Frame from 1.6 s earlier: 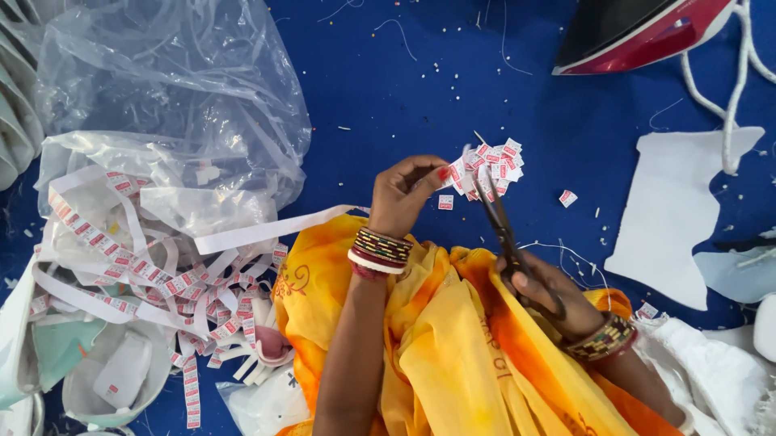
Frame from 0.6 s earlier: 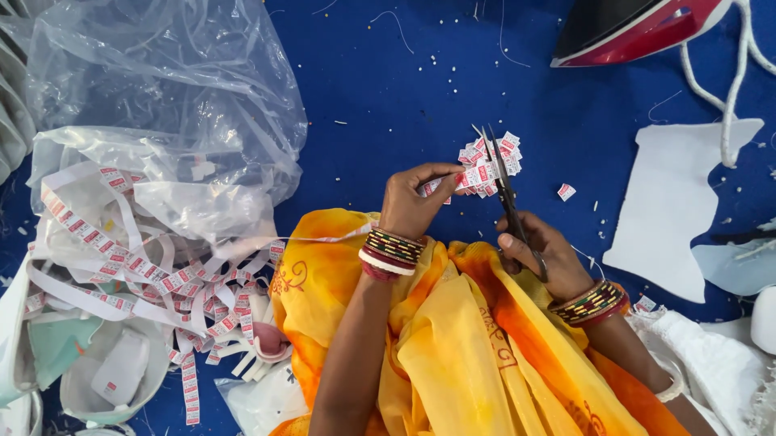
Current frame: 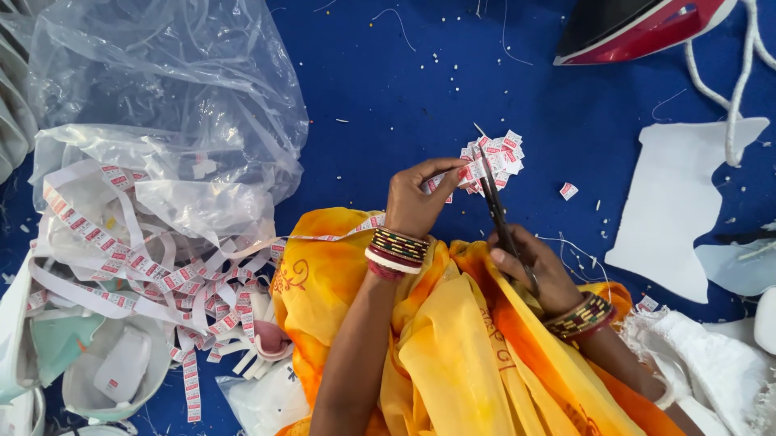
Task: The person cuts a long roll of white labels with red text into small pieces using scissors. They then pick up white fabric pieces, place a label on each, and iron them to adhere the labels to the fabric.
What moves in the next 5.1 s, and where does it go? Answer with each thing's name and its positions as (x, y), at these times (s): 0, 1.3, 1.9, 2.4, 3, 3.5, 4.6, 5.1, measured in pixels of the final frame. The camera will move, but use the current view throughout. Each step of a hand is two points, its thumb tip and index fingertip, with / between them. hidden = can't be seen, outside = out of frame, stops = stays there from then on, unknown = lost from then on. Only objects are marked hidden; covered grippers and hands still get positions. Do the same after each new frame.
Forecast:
dark metal scissors: (498, 218) (591, 149) (512, 205) (514, 199) (501, 216) (501, 199) (497, 223) (490, 206)
left hand: (460, 171)/(462, 161) (451, 186)/(456, 175) (442, 176)/(446, 170) (453, 178)/(457, 171) (453, 175)/(455, 169) (458, 177)/(460, 170) (458, 173)/(459, 166) (465, 177)/(467, 169)
right hand: (491, 252)/(489, 247) (547, 198)/(567, 175) (511, 239)/(496, 235) (507, 238)/(502, 231) (493, 251)/(492, 246) (493, 236)/(491, 227) (495, 258)/(493, 252) (483, 243)/(482, 236)

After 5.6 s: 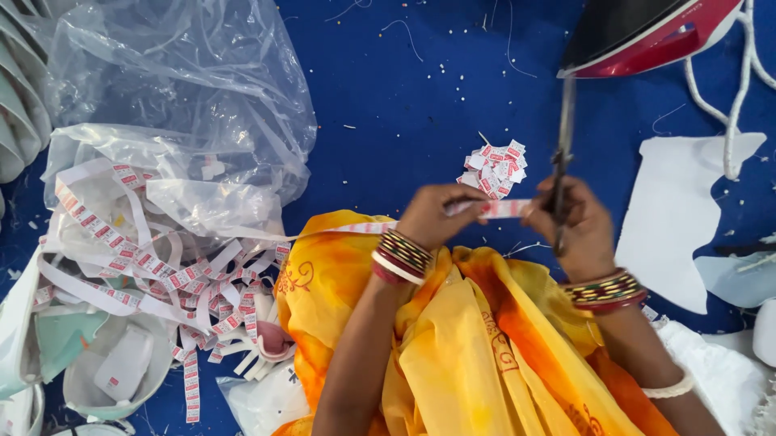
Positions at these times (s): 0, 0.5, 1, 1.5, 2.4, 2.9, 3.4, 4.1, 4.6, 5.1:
dark metal scissors: (561, 161) (501, 220) (506, 197) (504, 220) (525, 181) (530, 232) (516, 200) (506, 214) (502, 205) (490, 213)
long white label strip with red text: (458, 208) (415, 181) (428, 185) (427, 184) (457, 208) (417, 181) (425, 187) (426, 185) (430, 186) (434, 187)
left hand: (483, 208)/(488, 202) (438, 170)/(440, 164) (453, 177)/(455, 171) (451, 172)/(453, 166) (482, 210)/(486, 201) (437, 169)/(441, 161) (450, 178)/(454, 172) (451, 175)/(454, 169) (457, 176)/(459, 171) (461, 178)/(463, 170)
right hand: (525, 215)/(538, 192) (494, 262)/(493, 254) (496, 235)/(496, 228) (498, 255)/(496, 248) (497, 230)/(505, 209) (526, 261)/(520, 250) (505, 235)/(504, 226) (499, 254)/(496, 247) (491, 242)/(494, 234) (484, 248)/(483, 241)

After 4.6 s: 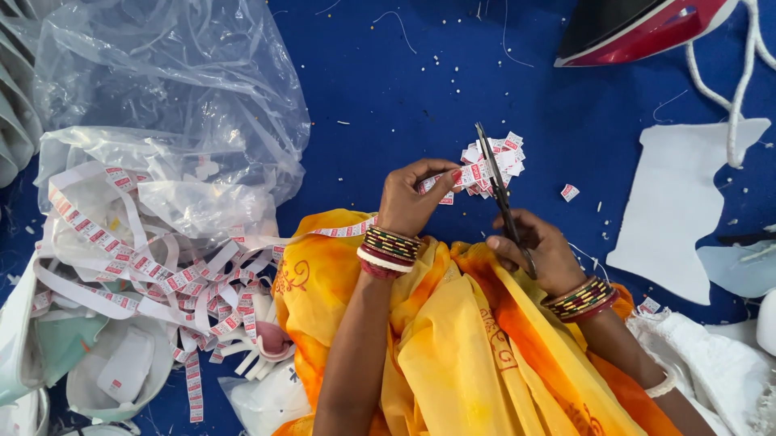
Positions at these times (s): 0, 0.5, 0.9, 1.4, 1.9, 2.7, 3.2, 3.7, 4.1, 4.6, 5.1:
dark metal scissors: (502, 201) (490, 209) (490, 203) (569, 158) (502, 233) (514, 204) (520, 223) (503, 201) (503, 199) (510, 216) (491, 205)
long white label strip with red text: (428, 184) (432, 185) (434, 185) (455, 205) (412, 175) (427, 186) (422, 180) (432, 184) stops
left hand: (455, 173)/(457, 168) (459, 175)/(461, 167) (462, 175)/(465, 166) (477, 205)/(483, 198) (434, 163)/(434, 158) (455, 175)/(454, 171) (445, 168)/(444, 162) (457, 172)/(457, 167) (459, 172)/(459, 167) (453, 168)/(453, 161) (462, 171)/(463, 162)
right hand: (491, 239)/(494, 231) (484, 246)/(483, 238) (482, 242)/(482, 232) (527, 213)/(539, 189) (495, 268)/(496, 260) (503, 239)/(503, 230) (513, 255)/(512, 249) (495, 232)/(495, 228) (493, 233)/(494, 228) (498, 253)/(503, 246) (485, 238)/(483, 233)

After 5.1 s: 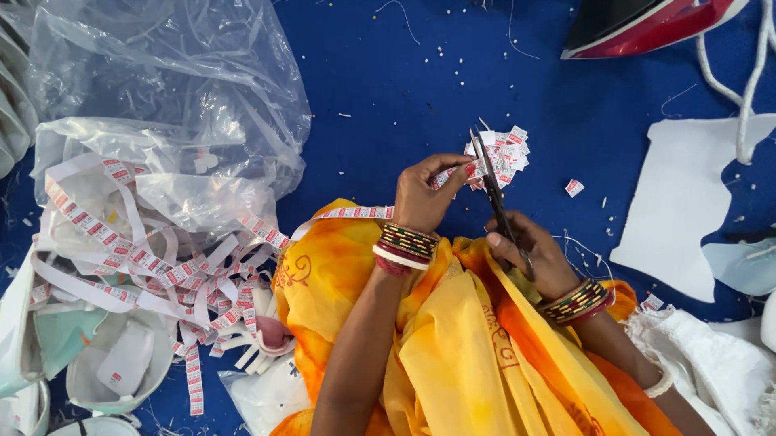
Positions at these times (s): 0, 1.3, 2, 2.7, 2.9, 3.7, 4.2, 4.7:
dark metal scissors: (496, 202) (554, 164) (520, 210) (523, 215) (506, 213) (555, 178) (518, 238) (524, 209)
long white label strip with red text: (440, 178) (467, 207) (437, 182) (438, 179) (442, 179) (474, 217) (418, 172) (435, 177)
left hand: (467, 167)/(468, 158) (493, 214)/(497, 199) (463, 171)/(466, 168) (465, 169)/(468, 163) (469, 171)/(472, 164) (499, 222)/(507, 215) (443, 161)/(445, 155) (461, 169)/(463, 164)
right hand: (489, 236)/(487, 230) (518, 214)/(527, 196) (508, 243)/(505, 237) (514, 250)/(513, 243) (496, 249)/(494, 245) (518, 230)/(532, 204) (516, 262)/(509, 260) (516, 238)/(507, 240)

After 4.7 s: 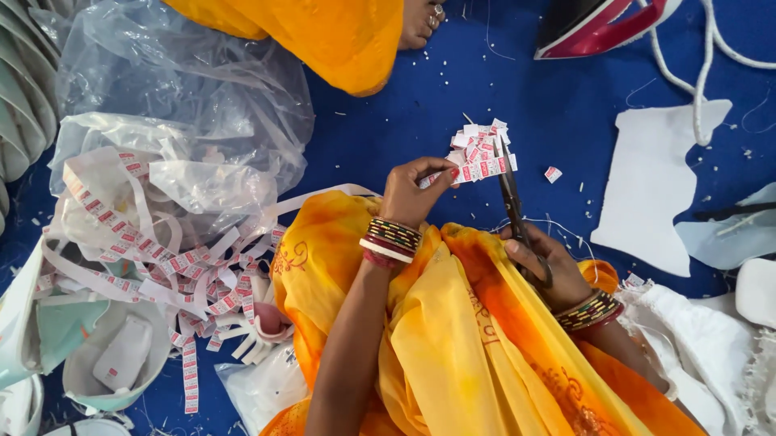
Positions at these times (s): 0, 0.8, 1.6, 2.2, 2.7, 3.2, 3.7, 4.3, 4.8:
dark metal scissors: (514, 211) (511, 207) (504, 210) (503, 210) (528, 193) (535, 191) (546, 191) (507, 213) (506, 211)
long white label strip with red text: (428, 180) (434, 183) (436, 181) (442, 181) (464, 203) (459, 220) (435, 200) (430, 192) (431, 194)
left hand: (453, 172)/(455, 168) (458, 173)/(459, 169) (461, 171)/(463, 167) (464, 173)/(466, 168) (485, 201)/(487, 194) (477, 221)/(482, 213) (452, 199)/(455, 192) (453, 184)/(452, 180) (454, 185)/(455, 180)
right hand: (507, 239)/(499, 242) (503, 241)/(499, 235) (498, 238)/(495, 241) (495, 239)/(493, 240) (503, 228)/(515, 215) (514, 233)/(524, 212) (525, 228)/(536, 211) (500, 243)/(496, 239) (495, 245)/(497, 237)

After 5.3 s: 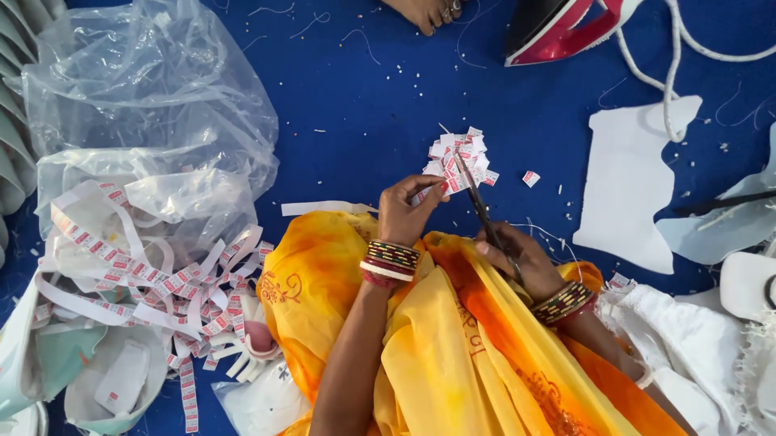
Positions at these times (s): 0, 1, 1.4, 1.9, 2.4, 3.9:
dark metal scissors: (484, 216) (559, 170) (494, 231) (496, 209) (491, 229) (490, 222)
long white label strip with red text: (420, 196) (443, 204) (424, 187) (421, 198) (412, 194) (421, 191)
left hand: (441, 186)/(442, 180) (445, 204)/(449, 195) (425, 184)/(427, 178) (437, 191)/(440, 185) (429, 185)/(431, 177) (442, 180)/(442, 173)
right hand: (477, 245)/(478, 246) (527, 217)/(538, 197) (492, 265)/(486, 263) (490, 243)/(488, 238) (492, 259)/(488, 260) (482, 248)/(483, 246)

